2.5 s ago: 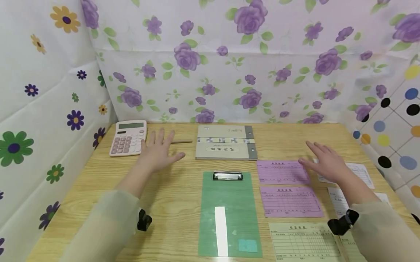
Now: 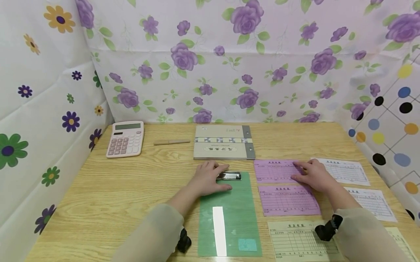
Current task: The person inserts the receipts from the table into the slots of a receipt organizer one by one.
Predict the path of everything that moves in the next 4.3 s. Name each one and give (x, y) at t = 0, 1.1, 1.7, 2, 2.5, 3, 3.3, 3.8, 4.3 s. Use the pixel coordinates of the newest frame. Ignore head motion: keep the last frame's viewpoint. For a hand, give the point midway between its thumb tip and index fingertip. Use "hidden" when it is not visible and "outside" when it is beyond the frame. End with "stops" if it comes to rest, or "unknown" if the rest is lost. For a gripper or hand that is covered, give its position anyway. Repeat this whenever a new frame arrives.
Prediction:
pink receipt: (280, 171) (281, 170) (280, 170) (282, 167) (282, 164) (273, 175) (262, 188) (251, 194) (237, 202)
right hand: (287, 168) (287, 168) (289, 165) (292, 157) (295, 153) (284, 161) (272, 173) (260, 179) (247, 186)

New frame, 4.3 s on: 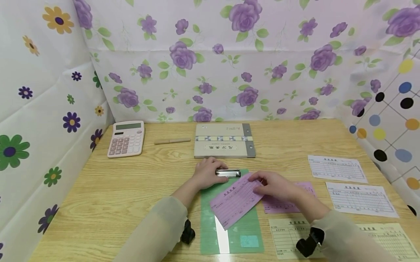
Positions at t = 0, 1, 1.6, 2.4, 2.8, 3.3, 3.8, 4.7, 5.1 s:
pink receipt: (238, 200) (230, 202) (229, 201) (227, 199) (226, 198) (224, 194) (226, 197) (226, 186) (226, 186)
right hand: (247, 184) (241, 187) (240, 188) (240, 187) (238, 184) (237, 183) (237, 185) (237, 181) (237, 181)

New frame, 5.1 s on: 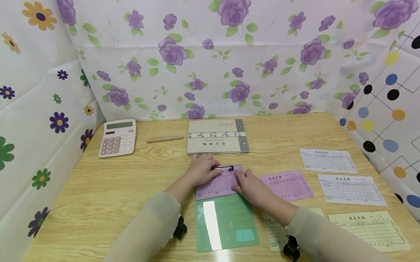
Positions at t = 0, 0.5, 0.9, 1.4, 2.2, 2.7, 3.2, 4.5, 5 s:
pink receipt: (285, 186) (285, 186) (285, 186) (285, 186) (285, 186) (285, 186) (284, 190) (272, 176) (239, 194)
right hand: (230, 177) (231, 178) (233, 178) (259, 177) (293, 182) (292, 182) (291, 182) (282, 163) (248, 178)

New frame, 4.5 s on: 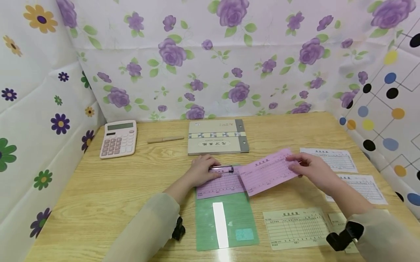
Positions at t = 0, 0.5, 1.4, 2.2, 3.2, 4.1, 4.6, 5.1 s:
pink receipt: (268, 172) (237, 191) (220, 197) (221, 194) (222, 188) (221, 182) stops
right hand: (282, 162) (248, 177) (232, 183) (231, 185) (231, 181) (230, 176) (230, 175) (241, 179)

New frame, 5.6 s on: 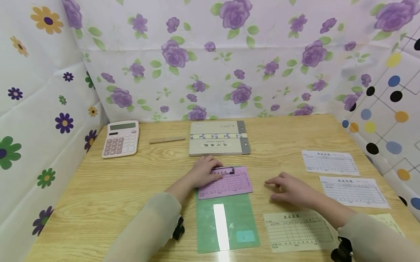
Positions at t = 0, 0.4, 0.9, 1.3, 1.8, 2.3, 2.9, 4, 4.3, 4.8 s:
pale yellow receipt: (299, 230) (299, 230) (297, 228) (291, 221) (289, 216) (287, 214) (286, 212) (285, 185) (267, 183) (231, 195)
right hand: (264, 189) (282, 201) (289, 204) (287, 198) (292, 200) (296, 200) (295, 197) (297, 170) (279, 168) (243, 181)

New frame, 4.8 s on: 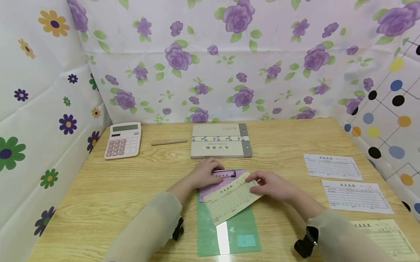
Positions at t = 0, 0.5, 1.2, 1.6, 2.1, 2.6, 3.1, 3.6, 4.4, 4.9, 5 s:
pale yellow receipt: (233, 198) (226, 199) (226, 197) (226, 197) (225, 196) (226, 195) (225, 193) (226, 186) stops
right hand: (245, 184) (237, 185) (238, 185) (238, 185) (235, 186) (234, 185) (233, 183) (233, 181) stops

